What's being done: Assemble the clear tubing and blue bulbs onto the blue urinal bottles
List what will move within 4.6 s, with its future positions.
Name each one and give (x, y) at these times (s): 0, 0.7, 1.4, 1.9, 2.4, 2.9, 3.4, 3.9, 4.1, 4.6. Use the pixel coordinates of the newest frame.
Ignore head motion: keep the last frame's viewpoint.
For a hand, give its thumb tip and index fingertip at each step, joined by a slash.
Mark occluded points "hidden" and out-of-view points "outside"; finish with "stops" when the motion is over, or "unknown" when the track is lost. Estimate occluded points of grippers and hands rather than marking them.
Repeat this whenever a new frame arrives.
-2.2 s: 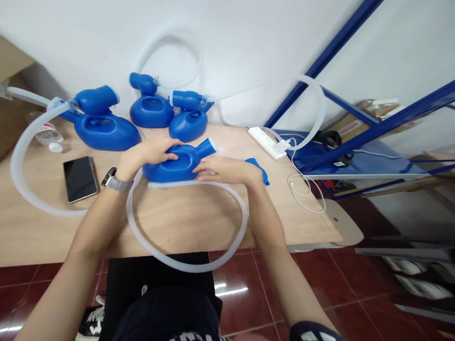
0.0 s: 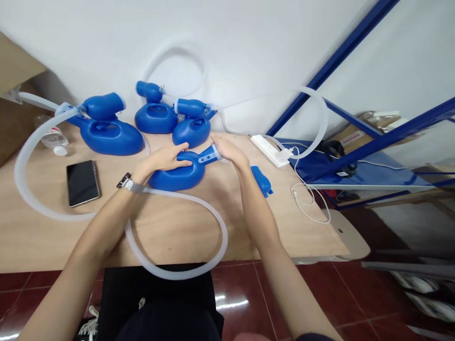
blue urinal bottle: (178, 172) (179, 173) (177, 172) (178, 172) (180, 173) (183, 173) (183, 173) (185, 164) (189, 166) (178, 164)
left hand: (192, 164)/(188, 155) (193, 163)/(186, 156) (193, 163)/(186, 156) (193, 164)/(187, 156) (193, 164)/(187, 156) (193, 164)/(187, 156) (194, 164)/(189, 155) (186, 150)/(184, 145) (183, 155)/(185, 150) (171, 193)/(176, 188)

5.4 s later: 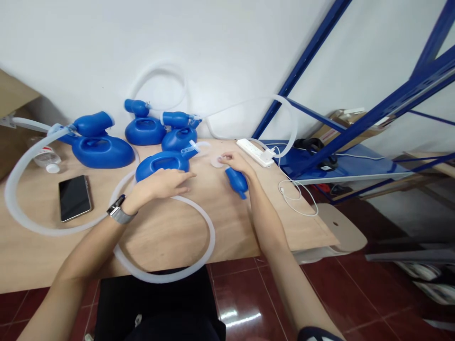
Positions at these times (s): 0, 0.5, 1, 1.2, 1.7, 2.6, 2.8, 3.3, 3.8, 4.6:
blue bulb with handle: (237, 182) (198, 181) (176, 169) (174, 173) (169, 185) (157, 168) (160, 167) (159, 174) (154, 169) (157, 168)
translucent round lid: (217, 161) (200, 145) (184, 152) (184, 156) (182, 154) (162, 136) (166, 140) (167, 151) (163, 152) (157, 150)
left hand: (188, 188)/(194, 176) (211, 190)/(202, 147) (194, 188)/(183, 112) (193, 188)/(191, 120) (191, 182)/(186, 133) (177, 168)/(158, 109) (180, 170)/(157, 111) (183, 182)/(171, 139) (184, 181)/(165, 146) (182, 190)/(155, 132)
right hand: (215, 159)/(220, 162) (210, 147)/(207, 141) (190, 183)/(175, 149) (188, 182)/(175, 150) (199, 172)/(178, 152) (188, 156)/(180, 143) (194, 150)/(188, 146) (194, 174)/(191, 164) (187, 171)/(188, 165) (191, 158)/(189, 159)

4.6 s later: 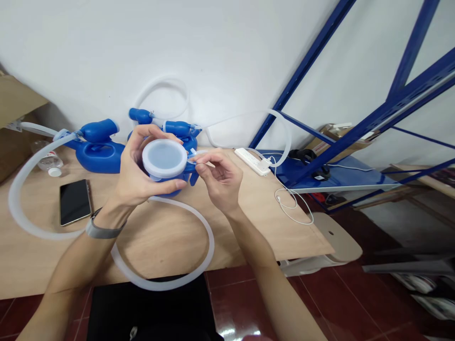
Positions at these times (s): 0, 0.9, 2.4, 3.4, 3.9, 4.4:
blue bulb with handle: (168, 173) (164, 166) (212, 164) (220, 177) stops
translucent round lid: (165, 157) (163, 149) (208, 144) (218, 168) hidden hidden
clear corrugated tube: (169, 285) (169, 285) (169, 285) (168, 299) (157, 292) (162, 301)
left hand: (187, 194)/(165, 141) (183, 174)/(172, 132) (171, 157)/(170, 145) (157, 173)/(152, 163) (179, 145)/(176, 136) (137, 117)/(153, 129)
right hand: (196, 165)/(194, 166) (193, 162)/(190, 158) (223, 153)/(219, 148) unknown

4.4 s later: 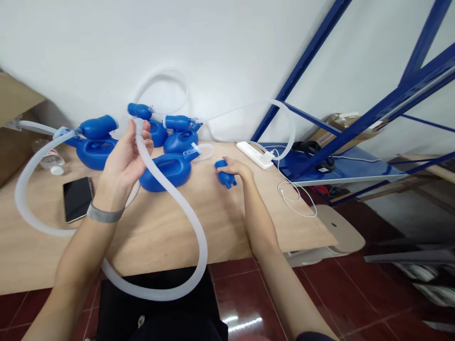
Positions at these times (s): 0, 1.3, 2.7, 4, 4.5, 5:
blue bulb with handle: (225, 173) (250, 150) (269, 145) (249, 138) (265, 133) (253, 143)
translucent round lid: hidden (304, 136) (335, 135) (299, 134) (317, 121) (301, 133)
clear corrugated tube: (167, 295) (149, 292) (159, 301) (158, 292) (156, 290) (160, 291)
left hand: (135, 112)/(152, 124) (202, 184)/(194, 175) (204, 162)/(196, 185) (193, 156)/(203, 162) (218, 171)/(208, 194) (219, 169)/(208, 192)
right hand: (211, 164)/(219, 158) (198, 157)/(229, 118) (259, 163)/(312, 115) (250, 153)/(292, 122) (264, 158)/(293, 97) (267, 166)/(289, 120)

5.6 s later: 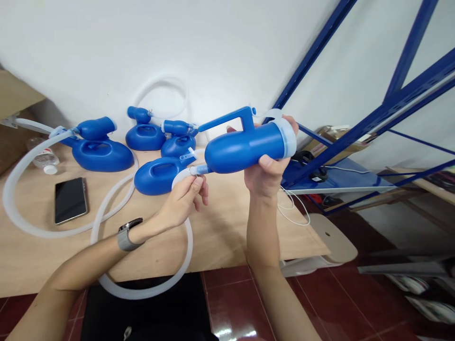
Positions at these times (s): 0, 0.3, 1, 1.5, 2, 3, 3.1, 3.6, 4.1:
blue bulb with handle: (245, 148) (245, 162) (235, 151) (233, 164) (219, 154) (217, 151) (222, 148) (227, 148) (230, 151)
translucent round lid: (288, 137) (288, 156) (278, 152) (278, 169) (253, 164) (253, 162) (258, 157) (265, 156) (271, 159)
clear corrugated tube: (146, 294) (144, 284) (142, 275) (140, 271) (140, 258) (136, 258) stops
left hand: (209, 176)/(203, 192) (207, 177)/(194, 198) (190, 161)/(191, 168) (183, 166)/(187, 181) (183, 156)/(184, 162) (182, 153)/(179, 149) (184, 152)/(182, 146) (185, 150)/(187, 151) (187, 156)/(188, 158)
right hand: (261, 161)/(275, 121) (257, 187)/(270, 131) (245, 181)/(271, 133) (236, 196)/(264, 148) (222, 189)/(248, 148) (221, 185)/(245, 145) (224, 181)/(248, 141) (232, 181)/(259, 139) (235, 185)/(258, 137)

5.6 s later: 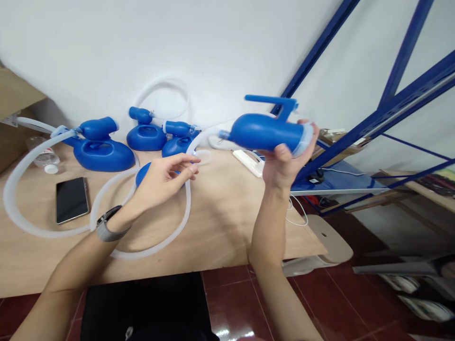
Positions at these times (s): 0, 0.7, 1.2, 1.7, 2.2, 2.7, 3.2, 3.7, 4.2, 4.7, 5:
blue urinal bottle: (146, 174) (165, 176) (183, 189) (194, 194) (197, 174) (217, 161) (211, 164) stops
blue bulb with handle: (267, 133) (256, 141) (194, 159) (212, 175) (223, 144) stops
translucent round lid: (305, 139) (286, 127) (197, 141) (206, 158) (193, 143) hidden hidden hidden hidden hidden hidden
clear corrugated tube: (144, 253) (165, 288) (167, 333) (249, 289) (208, 282) (260, 198) (264, 217) (250, 232) stops
blue urinal bottle: (104, 155) (104, 155) (104, 155) (104, 155) (104, 155) (104, 155) (104, 155) (119, 166) (157, 198) stops
blue bulb with handle: (98, 128) (98, 128) (98, 128) (98, 128) (98, 128) (98, 128) (95, 132) (123, 139) (170, 149) (196, 139) (193, 135)
clear corrugated tube: (14, 214) (14, 214) (14, 214) (14, 214) (14, 214) (14, 214) (14, 214) (93, 232) (142, 322) (145, 270) (140, 249)
left hand: (199, 166)/(200, 161) (162, 180)/(160, 160) (178, 195)/(180, 173) (197, 201)/(191, 182) (191, 183)/(188, 168) (202, 161)/(198, 146) (110, 141)/(89, 123) (126, 145)/(116, 133) (162, 159)/(159, 140) (169, 156)/(164, 149) (167, 153)/(162, 151)
right hand: (275, 148)/(302, 118) (270, 132)/(284, 114) (195, 143)/(203, 126) (202, 158)/(200, 139) (249, 264)/(228, 206) (201, 224)/(190, 224) (205, 200)/(202, 199) (175, 218)/(168, 209) (154, 168)/(167, 153) (177, 131)/(182, 137) (175, 134)/(184, 138)

